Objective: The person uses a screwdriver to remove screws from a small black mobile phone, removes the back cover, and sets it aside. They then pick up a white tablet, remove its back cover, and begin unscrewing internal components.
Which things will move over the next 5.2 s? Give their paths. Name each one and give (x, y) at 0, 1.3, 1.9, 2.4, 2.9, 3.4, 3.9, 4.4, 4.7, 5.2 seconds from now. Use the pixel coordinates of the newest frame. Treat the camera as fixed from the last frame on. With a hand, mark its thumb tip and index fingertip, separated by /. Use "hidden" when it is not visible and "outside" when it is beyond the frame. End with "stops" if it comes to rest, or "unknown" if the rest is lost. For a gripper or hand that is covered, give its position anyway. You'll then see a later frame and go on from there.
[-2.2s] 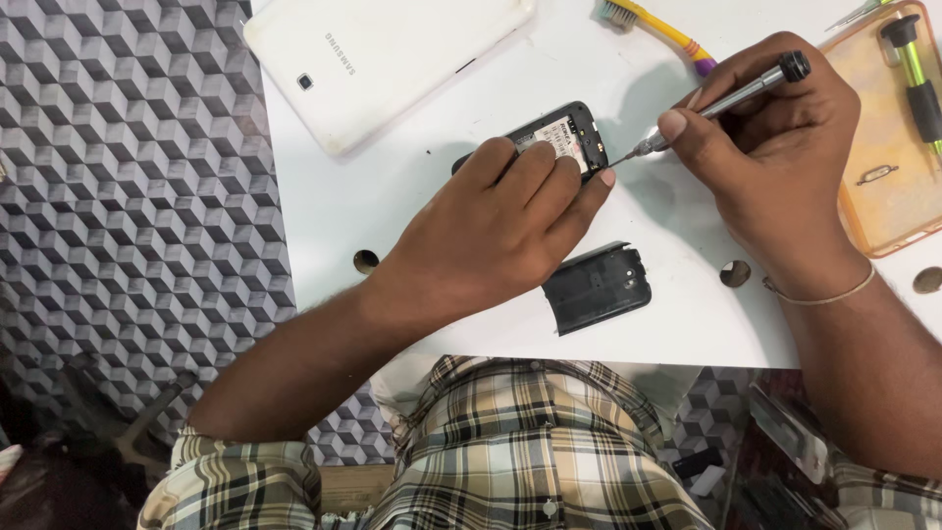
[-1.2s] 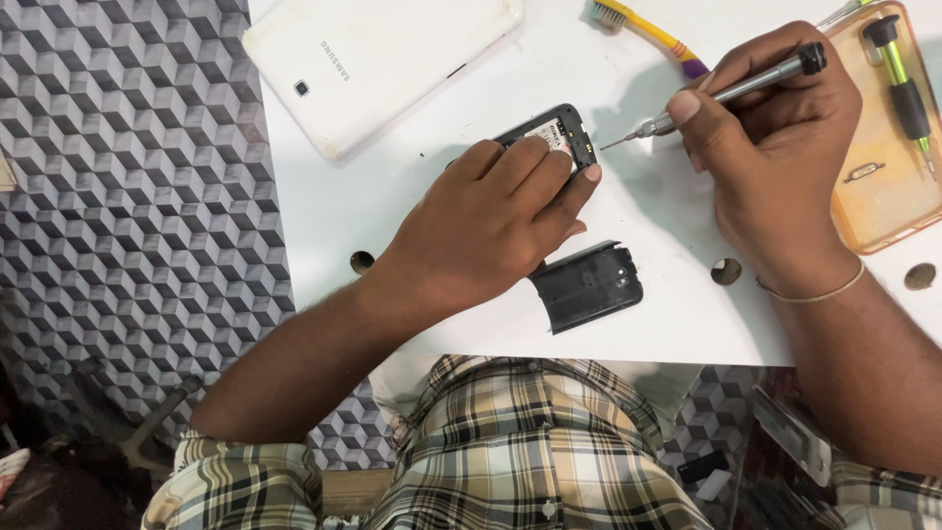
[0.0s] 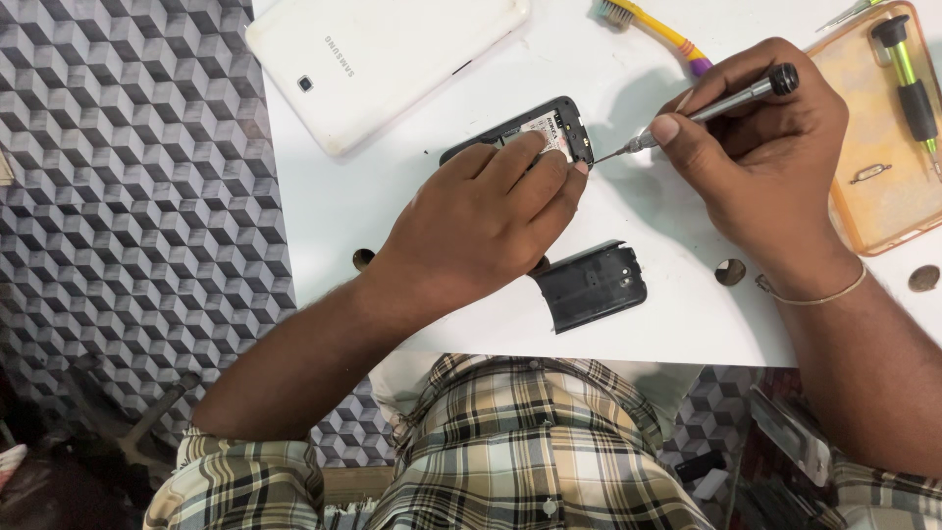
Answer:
left hand: (550, 198)/(574, 164) (548, 202)/(574, 165) (549, 203)/(579, 163) (552, 205)/(578, 163) (552, 205)/(577, 163) (554, 202)/(574, 164) (551, 203)/(571, 167) (547, 202)/(574, 168) (560, 207)/(574, 170) (564, 209)/(572, 170)

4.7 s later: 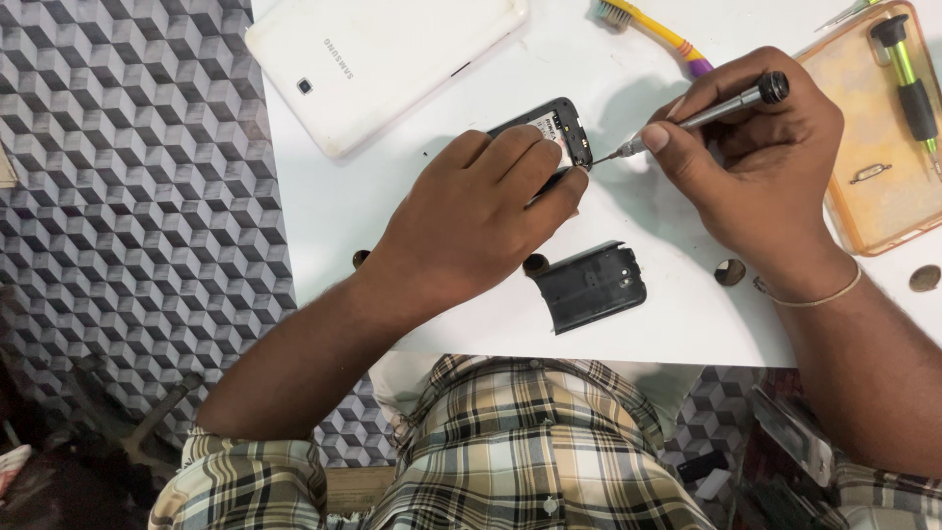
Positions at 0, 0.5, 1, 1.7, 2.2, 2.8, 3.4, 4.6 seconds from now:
silver precision screwdriver: (692, 121) (693, 120) (693, 120) (687, 131) (688, 133) (687, 134) (690, 131) (677, 158)
right hand: (658, 127)/(691, 111) (656, 124)/(694, 107) (654, 124)/(690, 107) (652, 135)/(686, 119) (650, 136)/(684, 120) (646, 137)/(680, 121) (650, 135)/(686, 115) (627, 158)/(661, 150)

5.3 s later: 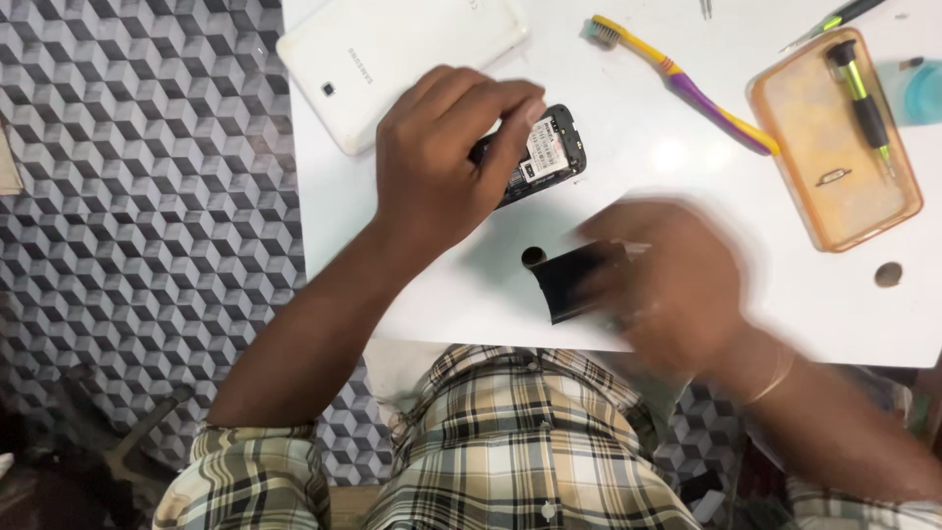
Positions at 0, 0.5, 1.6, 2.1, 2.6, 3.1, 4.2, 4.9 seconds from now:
silver precision screwdriver: (630, 253) hidden (694, 188) (671, 164) (587, 214) (596, 187) (634, 152) (863, 111)
left hand: (540, 100)/(537, 88) (471, 3)/(459, 0) (439, 141)/(430, 145) (565, 154)/(548, 145) (519, 137)/(502, 131) (518, 135)/(501, 129) (518, 126)/(497, 121) (515, 119)/(497, 117)
right hand: (589, 294)/(605, 285) (322, 384)/(314, 340) (691, 182)/(673, 162) (667, 182)/(675, 150) (609, 208)/(581, 180) (610, 193)/(617, 157) (630, 167)/(643, 141) (869, 125)/(894, 119)

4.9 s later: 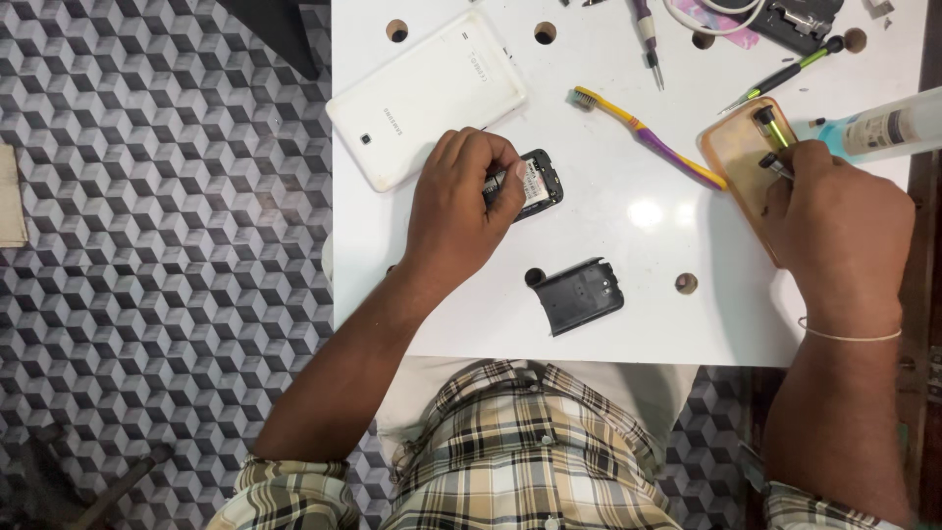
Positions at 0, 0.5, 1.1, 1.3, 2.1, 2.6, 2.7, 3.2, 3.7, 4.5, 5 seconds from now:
silver precision screwdriver: (780, 166) (590, 209) (573, 197) (557, 203) (593, 210) (582, 207) (580, 202) (592, 185) (688, 135) (623, 153) (622, 150)
left hand: (518, 168)/(504, 167) (535, 172)/(546, 184) (525, 160)/(535, 167) (524, 160)/(536, 164) (531, 203)/(519, 162) (532, 219)/(531, 175) (532, 218)/(531, 168) (533, 221)/(528, 154) stops
right hand: (786, 176)/(803, 171) (569, 187)/(555, 167) (553, 173)/(549, 159) (553, 171)/(553, 163) (578, 215)/(576, 185) (578, 210)/(574, 192) (578, 205)/(573, 189) (590, 193)/(576, 179) (667, 143)/(684, 132) (633, 141)/(687, 118) (630, 139)/(683, 118)

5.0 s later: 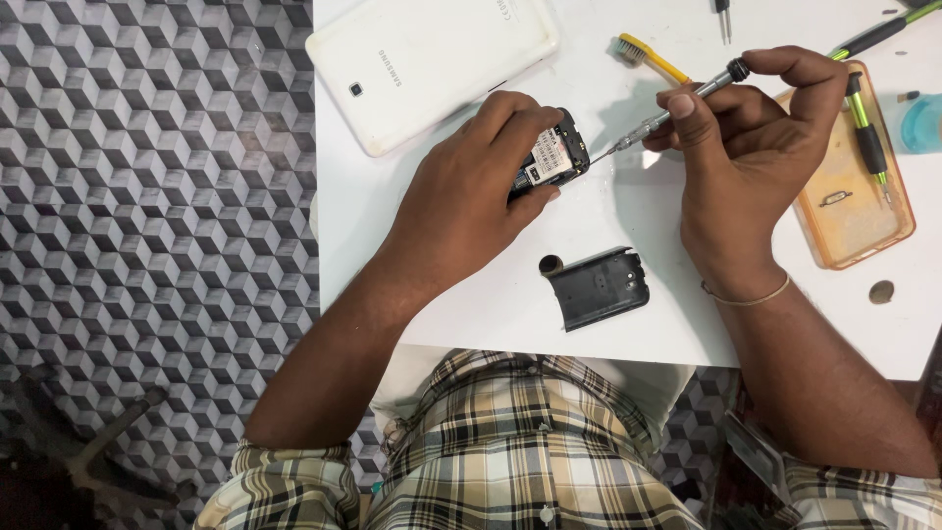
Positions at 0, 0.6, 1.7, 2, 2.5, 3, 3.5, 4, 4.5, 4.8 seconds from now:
silver precision screwdriver: (667, 116) (667, 115) (617, 147) (610, 142) (612, 133) (607, 142) (606, 145) (598, 170) (614, 154) (598, 160)
right hand: (678, 103)/(750, 79) (676, 104)/(748, 77) (604, 154)/(653, 124) (607, 156)/(641, 115) (598, 160)/(648, 109) (602, 164)/(636, 117) (603, 167)/(635, 129) (584, 184)/(610, 149) (603, 166)/(637, 130) (587, 178)/(622, 137)

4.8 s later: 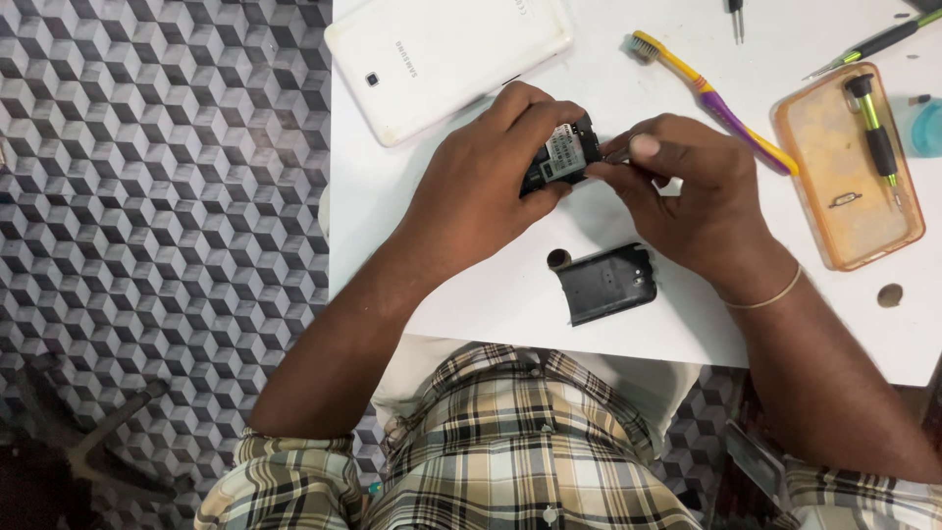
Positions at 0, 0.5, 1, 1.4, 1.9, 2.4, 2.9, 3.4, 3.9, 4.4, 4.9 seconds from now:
small black mobile phone: (549, 156) (551, 156) (553, 154) (556, 152) (562, 147) (558, 146) (556, 147) (551, 148) (557, 144) (555, 143) (589, 163)
silver precision screwdriver: (618, 153) (635, 149) (618, 152) (632, 143) (601, 165) (627, 141) (603, 152) (602, 155) (612, 146) (611, 144) hidden
left hand: (566, 194)/(576, 114) (565, 194)/(579, 115) (573, 190)/(586, 112) (571, 190)/(584, 111) (578, 185)/(592, 104) (571, 187)/(581, 107) (572, 189)/(587, 110) (569, 186)/(583, 111) (567, 188)/(582, 108) (568, 187)/(581, 108) (700, 75)/(706, 50)
right hand: (605, 173)/(644, 129) (623, 164)/(666, 121) (599, 177)/(619, 134) (618, 165)/(648, 124) (603, 175)/(606, 155) (616, 165)/(650, 126) (596, 171)/(607, 138) (587, 176)/(615, 139) (610, 164)/(619, 131) (602, 160)/(624, 132) (643, 158)/(655, 120)

